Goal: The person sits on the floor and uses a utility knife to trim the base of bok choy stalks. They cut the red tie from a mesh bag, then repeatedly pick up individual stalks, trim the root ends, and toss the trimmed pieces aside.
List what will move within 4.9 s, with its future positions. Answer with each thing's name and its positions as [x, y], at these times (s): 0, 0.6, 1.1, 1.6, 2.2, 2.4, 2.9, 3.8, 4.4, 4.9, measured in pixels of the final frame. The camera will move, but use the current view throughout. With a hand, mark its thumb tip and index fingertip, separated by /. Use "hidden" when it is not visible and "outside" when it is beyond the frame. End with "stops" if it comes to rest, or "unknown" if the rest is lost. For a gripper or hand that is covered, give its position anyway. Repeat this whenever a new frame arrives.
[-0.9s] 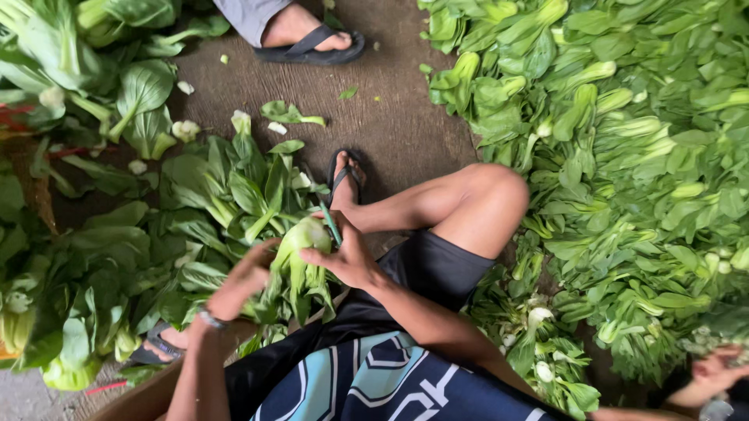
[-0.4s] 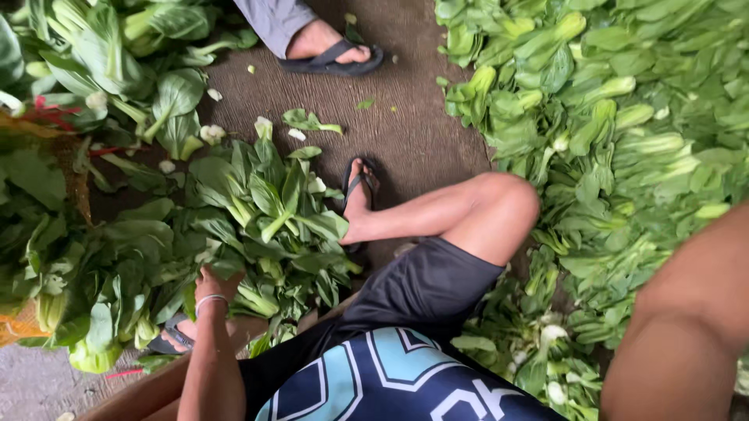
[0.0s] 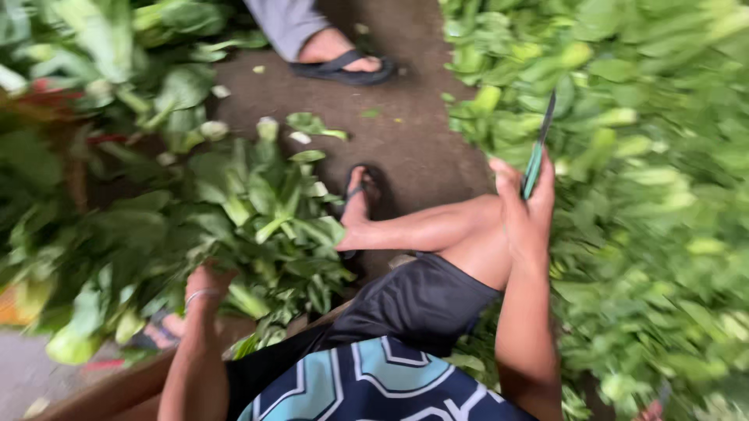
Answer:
green-handled utility knife: [538, 150] [372, 183] [320, 187] [300, 220] [282, 251] [281, 249] [282, 260] [332, 207] [312, 200] [327, 175]
bok choy head: hidden [174, 211] [273, 216] [269, 244] [249, 244] [248, 242] [257, 258] [271, 287] [292, 236] [317, 243]
left hand: [241, 271]/[223, 255] [204, 230]/[196, 215] [215, 227]/[213, 212] [287, 265]/[251, 217] [271, 265]/[248, 222] [271, 266]/[253, 225] [278, 279]/[264, 236] [285, 301]/[278, 257] [287, 262]/[266, 235] [294, 246]/[286, 211]
right hand: [514, 173]/[547, 148] [354, 201]/[366, 166] [300, 231]/[301, 204] [281, 251]/[284, 222] [291, 264]/[300, 234] [290, 260]/[299, 230] [293, 269]/[303, 239] [337, 224]/[346, 216] [304, 246]/[295, 209] [348, 221]/[317, 189]

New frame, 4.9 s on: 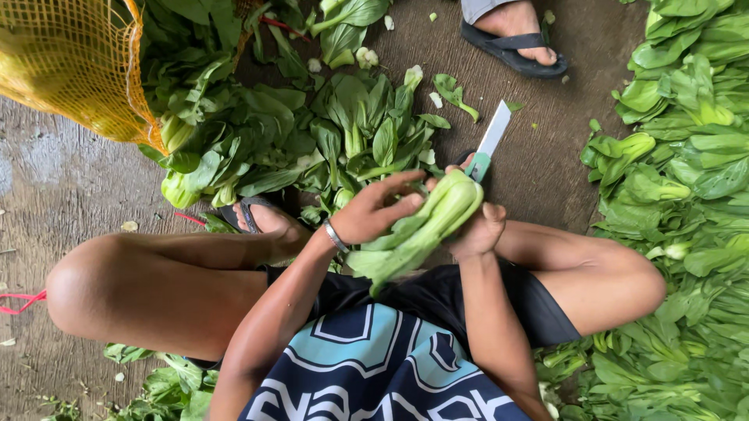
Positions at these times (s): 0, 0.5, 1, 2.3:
green-handled utility knife: [483, 154] [449, 185] [482, 163] [420, 203]
bok choy head: [438, 213] [425, 198] [449, 185] [398, 191]
left hand: [418, 205]/[420, 169] [418, 210]/[403, 198] [406, 203]/[386, 163] [414, 215]/[409, 187]
right hand: [484, 208]/[461, 162] [426, 220]/[433, 173] [449, 199]/[451, 164] [430, 222]/[441, 198]

